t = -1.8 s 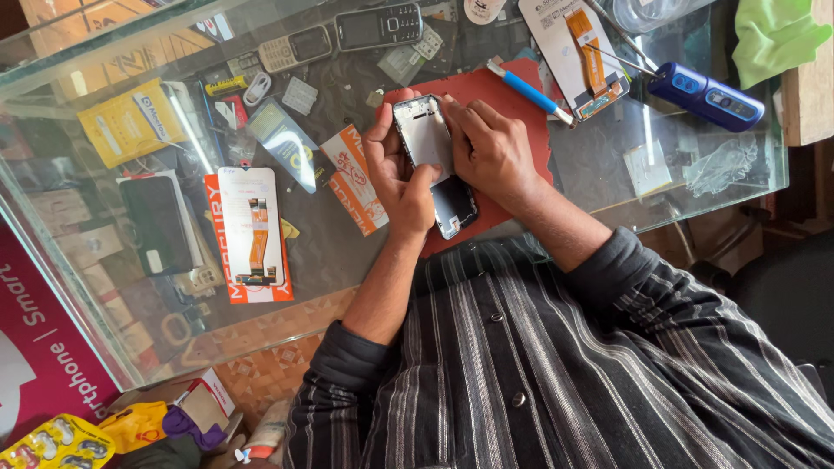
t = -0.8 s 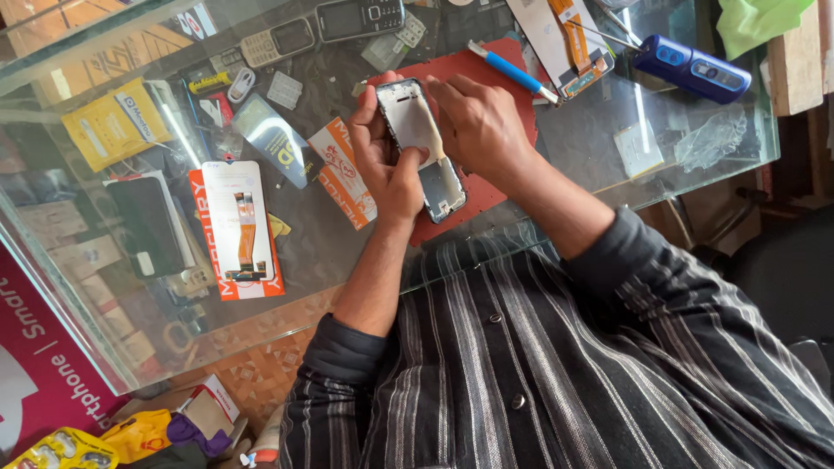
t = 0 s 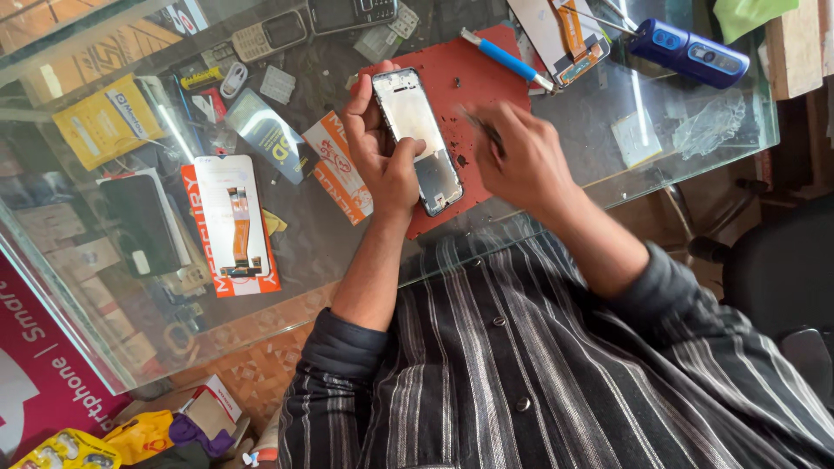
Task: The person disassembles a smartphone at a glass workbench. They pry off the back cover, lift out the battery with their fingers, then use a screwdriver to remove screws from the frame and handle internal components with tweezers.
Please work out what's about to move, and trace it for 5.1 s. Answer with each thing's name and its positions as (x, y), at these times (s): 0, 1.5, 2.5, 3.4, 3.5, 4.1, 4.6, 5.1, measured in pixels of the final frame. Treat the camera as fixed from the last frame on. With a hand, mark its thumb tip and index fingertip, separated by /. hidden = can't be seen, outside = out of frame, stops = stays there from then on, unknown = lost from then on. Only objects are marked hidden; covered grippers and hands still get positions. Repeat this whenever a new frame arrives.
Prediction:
opened smartphone frame: (417, 141) (419, 148) (423, 147) (437, 137) stops
metal tweezers: (485, 130) hidden hidden (468, 121) stops
left hand: (414, 140)/(368, 77) (415, 149)/(373, 88) (413, 150)/(373, 91) (432, 135)/(391, 75) (432, 134)/(392, 73) stops
right hand: (484, 138)/(475, 118) (438, 113)/(430, 91) (443, 100)/(434, 79) (433, 72)/(433, 65) (433, 72)/(442, 63) (432, 61)/(440, 54) (439, 60)/(443, 51) (438, 65)/(440, 54)

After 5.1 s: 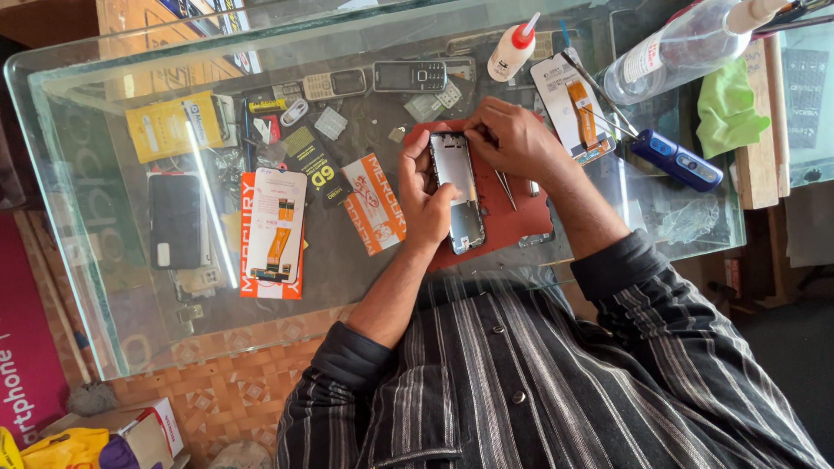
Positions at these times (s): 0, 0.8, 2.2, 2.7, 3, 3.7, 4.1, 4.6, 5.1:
opened smartphone frame: (457, 191) (457, 191) (448, 205) (442, 205) (445, 203) (427, 207) (429, 211) (429, 210) (448, 223)
dark blue electric screwdriver: (676, 160) (676, 160) (652, 198) (557, 298) (557, 308) (554, 310) stops
left hand: (451, 186)/(429, 133) (452, 185)/(429, 132) (455, 225)/(420, 187) (453, 226)/(419, 200) (455, 227)/(422, 203) (441, 230)/(402, 198) (445, 235)/(404, 205) (441, 232)/(401, 198) (457, 244)/(423, 205)
right hand: (470, 136)/(474, 128) (476, 131)/(481, 122) (632, 214)/(655, 193) (537, 312)/(544, 274) (544, 323)/(549, 286) (540, 328)/(535, 275) (542, 329)/(540, 270) (540, 328)/(544, 270) (537, 324)/(547, 266)

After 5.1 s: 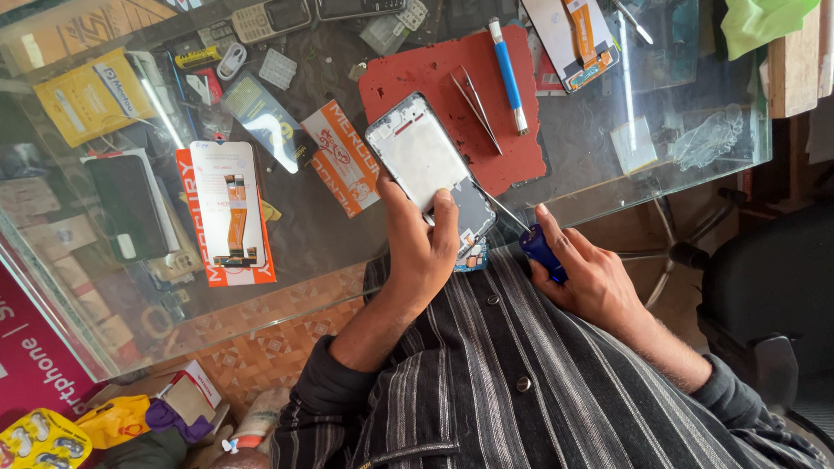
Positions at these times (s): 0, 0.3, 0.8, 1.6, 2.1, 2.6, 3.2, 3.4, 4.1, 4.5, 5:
opened smartphone frame: (429, 171) (436, 175) (427, 172) (438, 179) (455, 192) (455, 196) (462, 193) (465, 194) (459, 231) stops
dark blue electric screwdriver: (547, 257) (548, 253) (548, 252) (546, 250) (543, 215) (541, 205) (529, 203) (530, 202) (566, 200) stops
left hand: (441, 194)/(398, 153) (448, 198)/(408, 156) (440, 197)/(398, 154) (447, 201)/(409, 151) (458, 214)/(431, 163) (456, 214)/(431, 160) (463, 220)/(439, 159) (465, 219)/(440, 154) (449, 247)/(453, 189) stops
right hand: (536, 266)/(543, 205) (535, 262)/(547, 199) (536, 264)/(544, 202) (535, 261)/(540, 200) (530, 226)/(541, 159) (528, 217)/(540, 146) (518, 215)/(520, 148) (519, 213)/(522, 147) (562, 210)/(547, 144) (558, 208)/(548, 148) (555, 213)/(545, 154)

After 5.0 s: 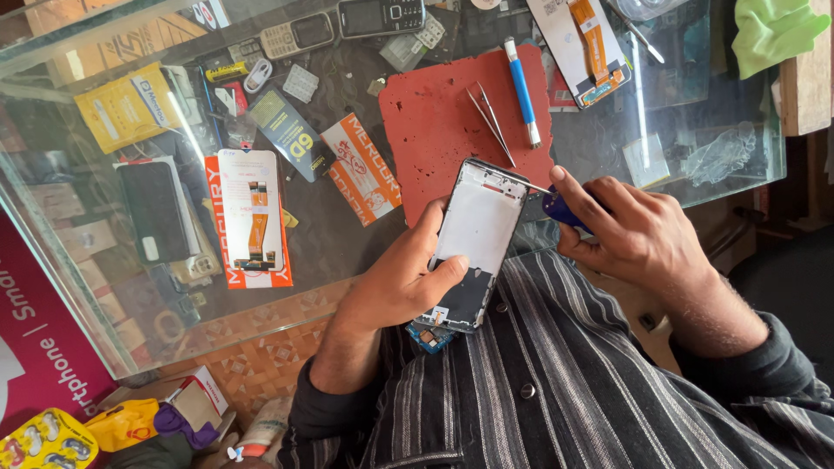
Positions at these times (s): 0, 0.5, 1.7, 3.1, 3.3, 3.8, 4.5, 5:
opened smartphone frame: (473, 244) (473, 244) (473, 240) (449, 211) (448, 210) (455, 222) (459, 225) (471, 225)
dark blue electric screwdriver: (577, 215) (575, 217) (563, 218) (570, 220) (571, 216) (581, 203) (581, 205) (557, 213)
left hand: (464, 260)/(466, 204) (466, 261)/(469, 205) (467, 254)/(464, 202) (448, 233)/(426, 181) (449, 235)/(426, 177) (450, 240)/(438, 176) (453, 242)/(446, 182) (464, 242)/(458, 182)
right hand: (567, 227)/(557, 168) (566, 226)/(556, 165) (556, 228)/(548, 164) (561, 229)/(559, 167) (562, 224)/(562, 159) (573, 213)/(571, 148) (569, 217)/(566, 153) (550, 229)/(535, 165)

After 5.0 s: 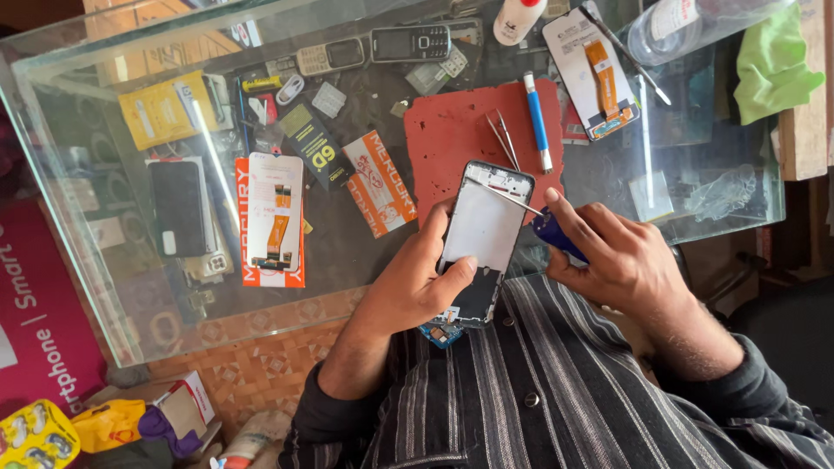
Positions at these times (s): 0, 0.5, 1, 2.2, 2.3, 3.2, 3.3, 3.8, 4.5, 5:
opened smartphone frame: (481, 244) (480, 242) (494, 267) (430, 189) (433, 184) (377, 183) (377, 187) (389, 200) (393, 205) (408, 213)
dark blue electric screwdriver: (564, 238) (560, 244) (567, 224) (534, 147) (556, 135) (539, 264) stops
light blue handled craft knife: (538, 121) (538, 121) (538, 121) (528, 107) (546, 97) (570, 102) stops
left hand: (473, 259)/(471, 202) (472, 258)/(470, 202) (484, 275)/(497, 228) (417, 191)/(378, 161) (417, 184)/(378, 155) (340, 167)/(307, 129) (345, 175)/(310, 134) (364, 188)/(346, 151) (360, 177)/(358, 144) (382, 182)/(385, 163)
right hand: (556, 254)/(546, 191) (557, 257)/(544, 198) (540, 246)/(539, 203) (529, 158)/(545, 121) (548, 148)/(564, 112) (527, 272)/(527, 218) (527, 274)/(528, 221) stops

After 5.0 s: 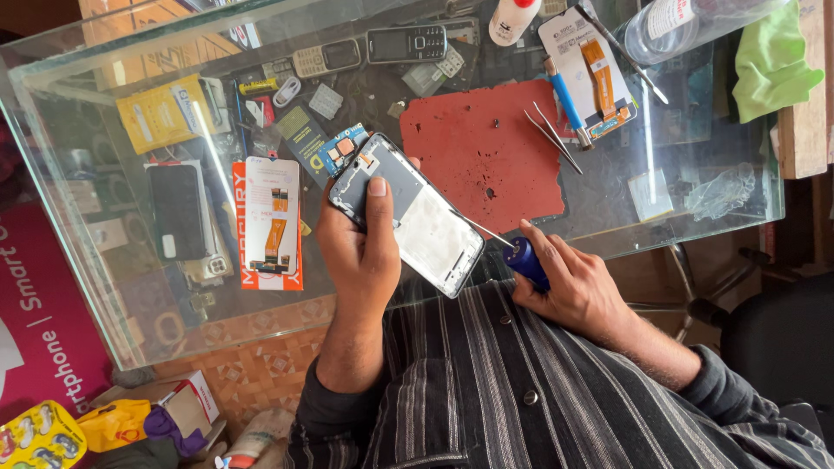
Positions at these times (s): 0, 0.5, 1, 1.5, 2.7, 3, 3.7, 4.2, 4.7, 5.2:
opened smartphone frame: (405, 215) (406, 221) (415, 239) (436, 254) (462, 238) (460, 255) (450, 265) (443, 209) (437, 197) (435, 189)
dark blue electric screwdriver: (533, 266) (537, 267) (534, 267) (536, 255) (535, 251) (548, 241) (553, 229) (579, 204) (546, 219) (461, 259)
left hand: (378, 185)/(381, 165) (381, 186)/(385, 164) (395, 191)/(402, 171) (430, 205)/(436, 201) (453, 218)/(453, 216) (448, 223)/(460, 215) (442, 218)/(456, 198) (446, 169)/(439, 149) (441, 153)/(404, 120) (458, 185)/(474, 209)
right hand: (520, 276)/(528, 219) (522, 277)/(530, 219) (523, 279)/(529, 222) (523, 264)/(533, 207) (521, 262)/(540, 196) (534, 250)/(553, 187) (541, 238)/(549, 177) (559, 211)/(577, 160) (532, 231)/(538, 181) (540, 170)/(546, 148)

